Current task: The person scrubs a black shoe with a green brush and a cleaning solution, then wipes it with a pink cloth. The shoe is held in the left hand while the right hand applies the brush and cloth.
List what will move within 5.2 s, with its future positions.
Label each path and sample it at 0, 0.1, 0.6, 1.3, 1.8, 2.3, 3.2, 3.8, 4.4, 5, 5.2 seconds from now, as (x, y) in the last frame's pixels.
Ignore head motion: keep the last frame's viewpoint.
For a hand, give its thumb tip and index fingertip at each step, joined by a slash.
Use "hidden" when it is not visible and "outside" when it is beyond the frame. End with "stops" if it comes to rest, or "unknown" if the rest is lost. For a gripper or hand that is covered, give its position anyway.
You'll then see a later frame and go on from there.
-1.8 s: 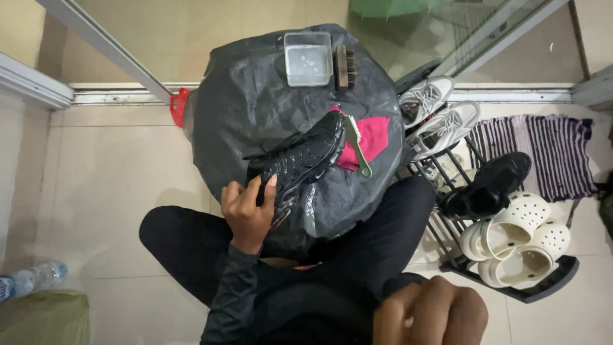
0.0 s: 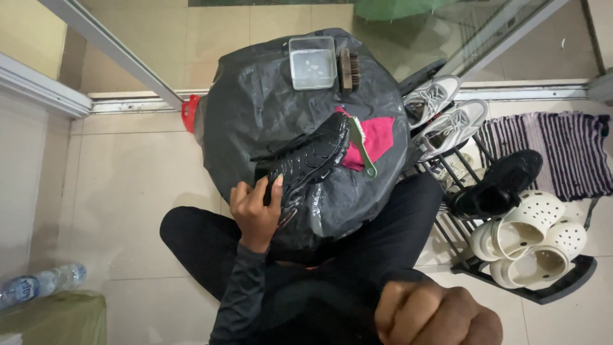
green brush: (360, 144) (360, 144) (360, 144) (382, 137) (359, 160) (323, 178) (310, 179) (297, 186) (313, 189) (306, 200) (322, 178)
left hand: (280, 179)/(269, 180) (280, 179)/(269, 181) (279, 179)/(268, 181) (275, 176)/(271, 181) (276, 173)/(264, 187) (276, 171)/(265, 189) (267, 189)/(268, 185) (265, 186)/(265, 185) (264, 172)/(264, 187) stops
right hand: outside outside outside (385, 159)/(388, 149) (365, 172)/(368, 171) (342, 177)/(341, 180) (327, 189)/(324, 187) (317, 192)/(312, 189) (339, 198)/(327, 194) (333, 202)/(324, 197) (336, 195)/(333, 189)

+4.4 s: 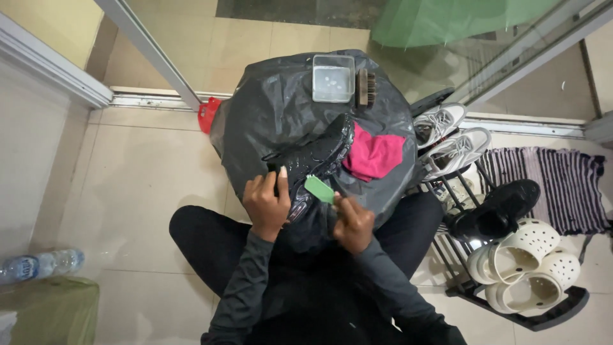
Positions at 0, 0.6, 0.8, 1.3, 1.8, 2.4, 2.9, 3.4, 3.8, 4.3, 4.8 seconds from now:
green brush: (325, 193) (317, 202) (334, 183) (332, 191) (313, 217) (334, 175) (345, 172) (336, 178) (339, 177) (341, 170) (338, 167)
left hand: (282, 171)/(280, 185) (285, 173)/(282, 187) (286, 173)/(283, 186) (286, 174)/(283, 188) (293, 179)/(283, 191) (288, 174)/(281, 196) (289, 177)/(281, 197) (291, 177)/(282, 196) (289, 177)/(282, 197) (292, 177)/(284, 199) (294, 182)/(282, 192)
right hand: (348, 204)/(337, 199) (342, 207)/(334, 201) (345, 201)/(343, 194) (344, 203)/(339, 200) (332, 216)/(327, 216) (350, 187)/(344, 182) (360, 186)/(355, 179) (355, 193)/(347, 181) (358, 191)/(352, 180) (356, 189)/(348, 177) (354, 184)/(347, 174)

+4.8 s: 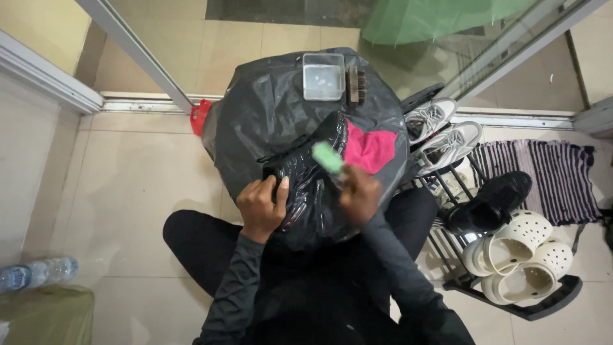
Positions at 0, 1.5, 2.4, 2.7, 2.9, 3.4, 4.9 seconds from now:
green brush: (331, 163) (322, 171) (333, 161) (330, 166) (333, 166) (324, 170) (331, 176)
left hand: (287, 179)/(276, 190) (294, 187)/(281, 195) (295, 188)/(282, 194) (295, 187)/(282, 193) (293, 187)/(281, 195) (293, 185)/(282, 191) (298, 188)/(285, 195)
right hand: (347, 180)/(340, 170) (345, 188)/(338, 175) (348, 176)/(345, 173) (341, 178)/(341, 173) (347, 176)/(345, 169) (333, 179)/(330, 168) (332, 193)/(328, 162)

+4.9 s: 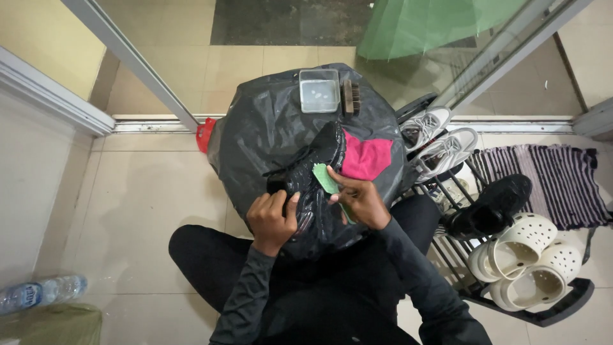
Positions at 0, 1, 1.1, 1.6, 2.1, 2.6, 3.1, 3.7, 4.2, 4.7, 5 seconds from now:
green brush: (329, 182) (328, 180) (335, 173) (330, 185) (335, 168) (328, 171) (316, 178) (313, 191) (323, 175) (320, 183) (321, 182)
right hand: (330, 199)/(326, 169) (332, 187)/(329, 172) (336, 183)/(333, 173) (336, 199)/(327, 178) (345, 183)/(338, 164) (335, 177)/(331, 161) (318, 191)/(317, 172) (316, 201)/(313, 184) (325, 189)/(323, 172) stops

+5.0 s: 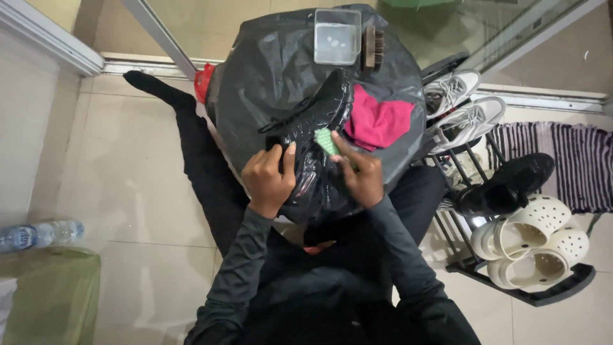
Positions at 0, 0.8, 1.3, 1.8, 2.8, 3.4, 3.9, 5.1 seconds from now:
green brush: (329, 145) (322, 145) (337, 125) (307, 153) (336, 120) (337, 94) (341, 35) (323, 45)
right hand: (333, 157)/(334, 135) (330, 156)/(327, 138) (338, 145)/(337, 128) (325, 156)/(317, 148) (340, 139)/(337, 123) (347, 105)/(342, 88) (348, 35)/(357, 37) (339, 32)/(346, 39)

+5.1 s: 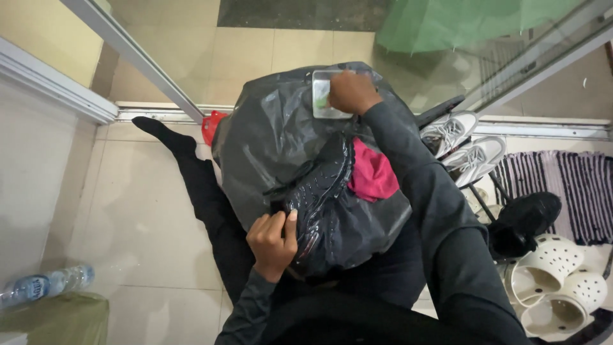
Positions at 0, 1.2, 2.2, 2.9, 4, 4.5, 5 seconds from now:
green brush: (324, 102) (341, 82) (359, 105) (320, 245) (309, 231) (311, 228) (312, 223)
left hand: (293, 211)/(285, 231) (291, 211)/(285, 230) (296, 212)/(288, 229) (280, 217)/(282, 220) (263, 225)/(289, 208) (268, 230)/(280, 207) (268, 228)/(291, 213)
right hand: (339, 90)/(345, 96) (340, 95)/(345, 67) (359, 124)/(365, 96) (320, 259)/(318, 237) (328, 236)/(316, 225) (326, 227)/(314, 218) (322, 229)/(314, 215)

